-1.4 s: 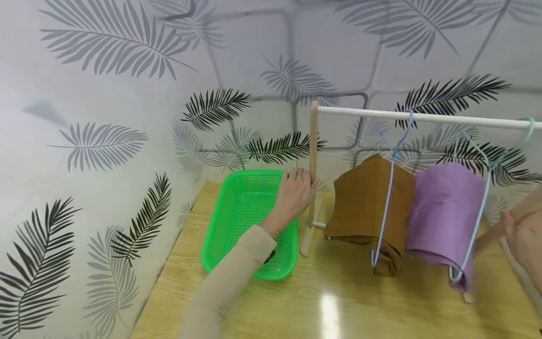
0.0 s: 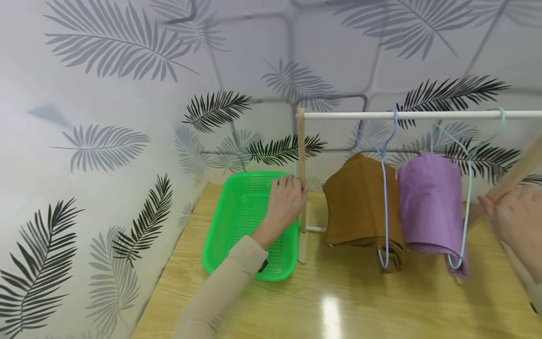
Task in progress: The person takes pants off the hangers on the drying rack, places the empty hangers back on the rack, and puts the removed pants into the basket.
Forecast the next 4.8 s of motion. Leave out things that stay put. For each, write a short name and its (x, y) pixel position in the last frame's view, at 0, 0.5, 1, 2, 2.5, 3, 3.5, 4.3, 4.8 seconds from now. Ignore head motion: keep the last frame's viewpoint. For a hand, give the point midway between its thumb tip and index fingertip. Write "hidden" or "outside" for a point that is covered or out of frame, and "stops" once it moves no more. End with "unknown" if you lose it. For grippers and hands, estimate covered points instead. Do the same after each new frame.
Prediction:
right hand: (482, 196) (482, 199) (481, 197) (479, 198) (486, 190) (467, 194) (431, 197) (380, 197) (375, 199)

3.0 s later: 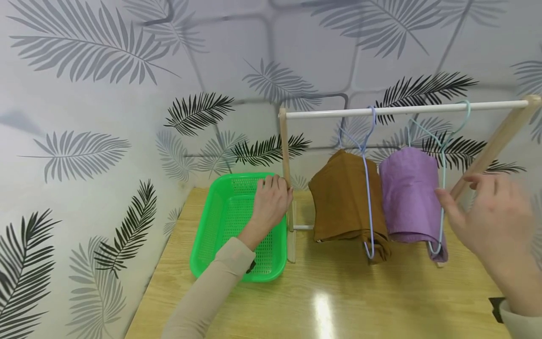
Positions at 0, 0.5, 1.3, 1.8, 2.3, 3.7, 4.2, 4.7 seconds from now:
brown folded pants: (347, 201) (347, 201) (347, 201) (347, 201) (341, 196) (340, 207) stops
blue wire hanger: (364, 159) (364, 159) (364, 159) (364, 159) (364, 156) (362, 155) (356, 155) (352, 153)
right hand: (443, 184) (410, 189) (363, 191) (359, 193) (365, 199) (380, 202) (382, 200) (383, 198)

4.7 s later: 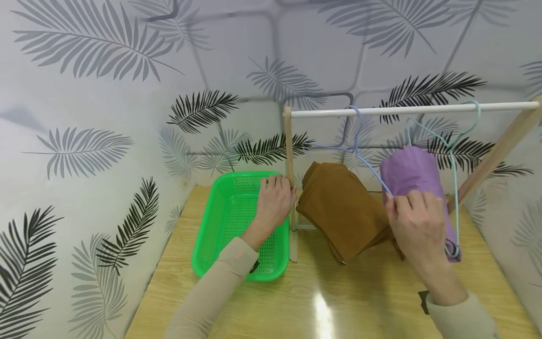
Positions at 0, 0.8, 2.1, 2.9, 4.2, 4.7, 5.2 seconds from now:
brown folded pants: (344, 211) (350, 210) (350, 218) (358, 224) (352, 227) stops
blue wire hanger: (357, 153) (365, 151) (371, 168) (376, 174) (371, 178) stops
left hand: (289, 185) (290, 185) (289, 187) (298, 203) (317, 213) (321, 211) (325, 211)
right hand: (388, 200) (399, 197) (398, 220) (402, 229) (395, 232) stops

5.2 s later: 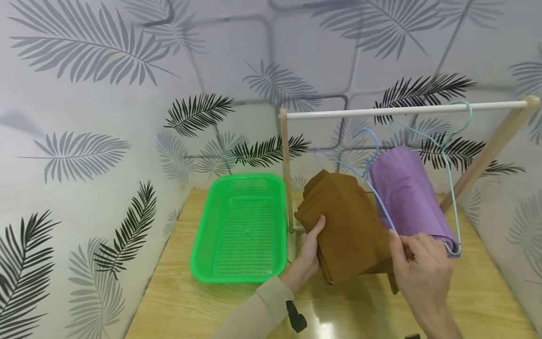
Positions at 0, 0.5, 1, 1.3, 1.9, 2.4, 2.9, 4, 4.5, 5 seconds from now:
brown folded pants: (345, 226) (343, 226) (339, 223) (336, 221) (332, 218) (332, 213) (333, 211) (332, 213) (332, 220) (321, 239)
blue wire hanger: (366, 179) (369, 179) (370, 180) (369, 181) (371, 182) (372, 183) (379, 184) (385, 191) (385, 190) (389, 184)
left hand: (323, 211) (321, 208) (318, 205) (317, 202) (314, 197) (313, 193) (313, 192) (308, 193) (304, 199) (299, 210)
right hand: (388, 234) (388, 234) (385, 233) (384, 239) (384, 245) (384, 244) (389, 245) (394, 250) (398, 246) (402, 241)

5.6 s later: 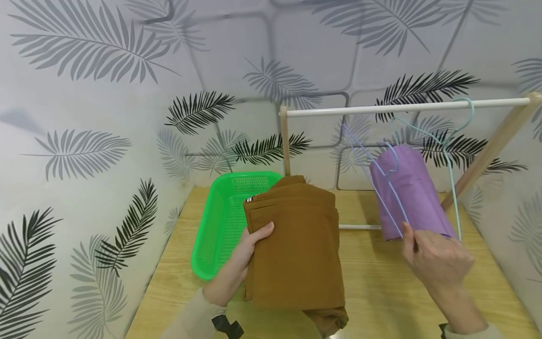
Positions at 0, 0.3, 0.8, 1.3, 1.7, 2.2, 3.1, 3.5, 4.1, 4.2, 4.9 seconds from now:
brown folded pants: (296, 248) (273, 246) (253, 245) (235, 236) (231, 222) (229, 209) (239, 200) (246, 204) (249, 211) stops
left hand: (275, 217) (255, 216) (241, 215) (228, 202) (226, 192) (225, 182) (235, 175) (245, 180) (249, 189) (250, 189) (246, 194)

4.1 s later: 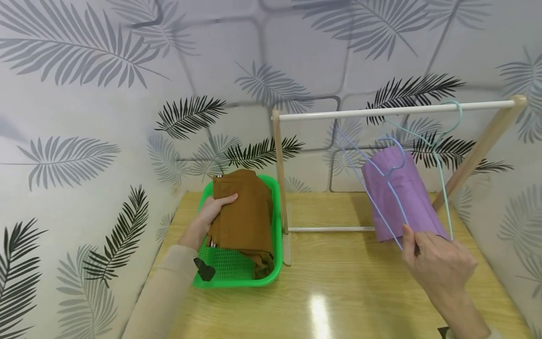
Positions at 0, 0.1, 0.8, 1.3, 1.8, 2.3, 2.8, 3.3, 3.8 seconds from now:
brown folded pants: (243, 216) (244, 216) (243, 220) (240, 223) (239, 227) stops
left hand: (242, 193) (243, 194) (239, 198) (231, 205) (224, 209) (226, 215) (220, 211) (223, 212) (235, 200)

